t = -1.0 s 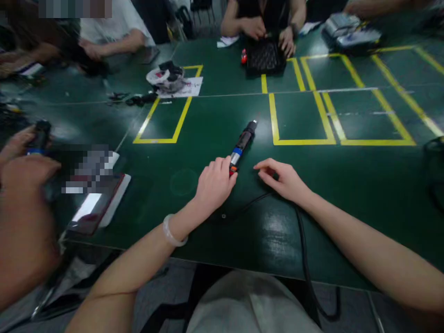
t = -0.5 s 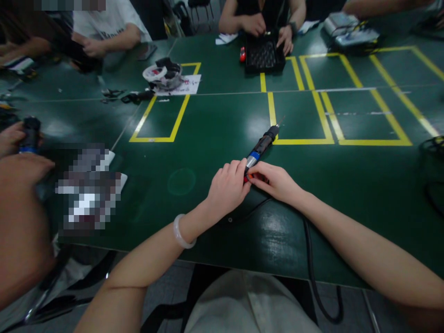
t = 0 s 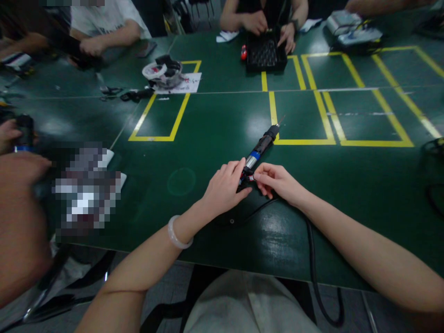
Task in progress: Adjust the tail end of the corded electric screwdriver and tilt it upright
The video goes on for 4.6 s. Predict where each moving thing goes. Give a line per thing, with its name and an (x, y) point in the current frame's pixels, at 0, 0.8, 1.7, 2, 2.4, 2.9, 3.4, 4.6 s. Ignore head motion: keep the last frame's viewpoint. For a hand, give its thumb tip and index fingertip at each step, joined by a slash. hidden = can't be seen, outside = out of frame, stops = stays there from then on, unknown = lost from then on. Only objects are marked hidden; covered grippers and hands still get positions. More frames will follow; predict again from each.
black and blue corded electric screwdriver: (253, 159) (252, 159) (229, 150) (190, 138) (150, 125) (147, 124) (162, 130) (258, 156)
left hand: (249, 188)/(245, 161) (251, 189)/(246, 160) (227, 171)/(224, 147) (194, 154)/(184, 136) (161, 134)/(145, 127) (162, 137)/(142, 127) (166, 141)/(158, 135) (255, 183)/(252, 156)
right hand: (251, 176)/(257, 179) (255, 191)/(248, 188) (268, 165)/(264, 168) (267, 167)/(263, 169) (266, 167)/(262, 170) (266, 168)/(261, 171) (266, 168)/(261, 171) (257, 172)/(261, 175)

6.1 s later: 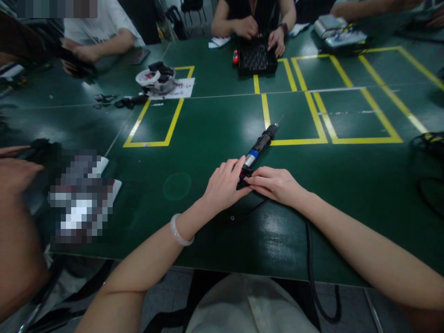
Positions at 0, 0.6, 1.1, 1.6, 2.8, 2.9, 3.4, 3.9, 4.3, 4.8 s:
black and blue corded electric screwdriver: (251, 157) (245, 157) (187, 141) (147, 130) (210, 150) (223, 152) (251, 158) stops
left hand: (251, 186)/(246, 159) (243, 178)/(240, 155) (191, 156)/(180, 139) (153, 144)/(142, 136) (212, 166)/(206, 151) (224, 168)/(218, 153) (250, 182)/(247, 158) (249, 184)/(244, 158) (249, 185)/(244, 158) (250, 188)/(244, 158)
right hand: (252, 187)/(245, 185) (262, 167)/(257, 170) (262, 165)/(255, 168) (257, 168)/(253, 174) (255, 168)/(253, 173) (254, 171)/(250, 173) (249, 179)/(250, 179) (249, 169)/(254, 177) (247, 184)/(246, 184) (251, 185)/(245, 185)

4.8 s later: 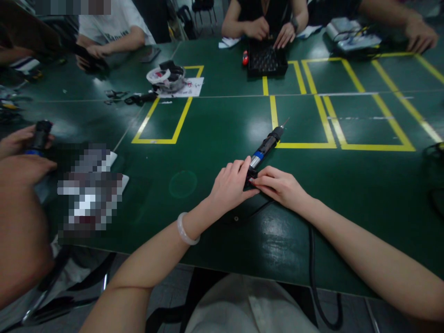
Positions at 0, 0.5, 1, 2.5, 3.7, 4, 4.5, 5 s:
black and blue corded electric screwdriver: (256, 159) (256, 159) (237, 154) (153, 127) (249, 158) stops
left hand: (256, 189)/(250, 159) (254, 182)/(250, 158) (234, 175)/(230, 151) (167, 139)/(148, 128) (247, 179)/(245, 159) (251, 186)/(246, 160) (251, 188)/(245, 160) (256, 186)/(244, 159)
right hand: (257, 187)/(251, 187) (264, 180)/(253, 180) (270, 165)/(265, 170) (267, 168)/(263, 174) (255, 181)/(247, 175) (250, 180)/(256, 184) (250, 183)/(250, 181) (260, 187)/(246, 184)

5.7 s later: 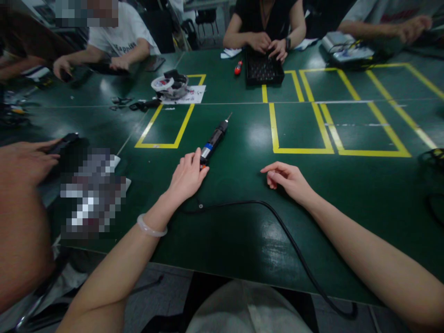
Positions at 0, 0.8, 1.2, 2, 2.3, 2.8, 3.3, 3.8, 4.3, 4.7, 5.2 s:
black and blue corded electric screwdriver: (207, 151) (156, 131) (156, 131) (218, 153) (248, 162) (255, 166) stops
left hand: (207, 167)/(199, 149) (162, 142)/(150, 133) (164, 142)/(152, 135) (220, 167)/(215, 153) (247, 181)/(244, 163) (253, 192)/(249, 165) (253, 194)/(249, 165) (253, 194)/(249, 166) (253, 193)/(249, 166) (253, 195)/(251, 166) (253, 188)/(249, 164)
right hand: (266, 172)/(262, 173) (264, 174)/(260, 176) (264, 176)/(260, 177) (260, 174)/(261, 179) (256, 182)/(250, 175) (252, 182)/(259, 188) (254, 190)/(252, 189) (256, 189)/(252, 186) (255, 190)/(252, 191) (256, 196)/(250, 193) (267, 181)/(258, 175)

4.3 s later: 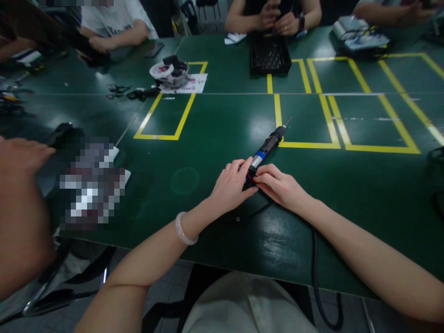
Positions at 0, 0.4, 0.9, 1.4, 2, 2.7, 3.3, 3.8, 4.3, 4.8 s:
black and blue corded electric screwdriver: (258, 159) (259, 160) (258, 160) (236, 153) (163, 124) (152, 121) (192, 138) (247, 153) (256, 159) (256, 159)
left hand: (255, 187)/(253, 159) (256, 189)/(254, 160) (255, 183)/(252, 158) (234, 173)/(231, 150) (172, 137)/(157, 128) (163, 132)/(148, 127) (194, 150)/(187, 139) (245, 173)/(243, 154) (254, 186)/(252, 160) (253, 185)/(253, 160)
right hand: (259, 185)/(255, 185) (259, 190)/(253, 187) (271, 175)/(261, 169) (272, 167)/(269, 168) (271, 169)/(267, 170) (270, 170)/(265, 171) (269, 169)/(264, 170) (260, 175)/(251, 169) (256, 176)/(262, 180) (255, 177)/(257, 177)

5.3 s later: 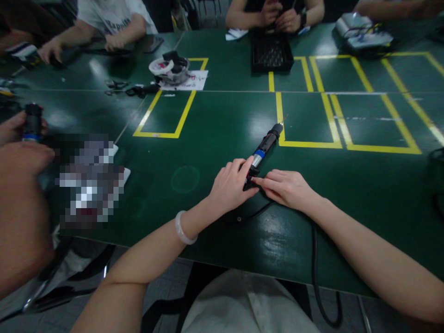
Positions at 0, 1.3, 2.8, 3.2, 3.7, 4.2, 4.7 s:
black and blue corded electric screwdriver: (258, 158) (202, 131) (175, 126) (216, 143) (250, 154) (252, 155) (253, 156)
left hand: (256, 187)/(254, 158) (204, 149)/(195, 131) (184, 143)/(172, 134) (222, 162)/(211, 143) (254, 174)/(247, 154) (260, 175)/(248, 156) (252, 185)/(249, 157)
right hand: (262, 188)/(252, 183) (275, 169)/(266, 170) (272, 170)/(264, 172) (271, 170)/(263, 171) (271, 170)/(263, 171) (258, 179)/(247, 172) (257, 173)/(263, 178)

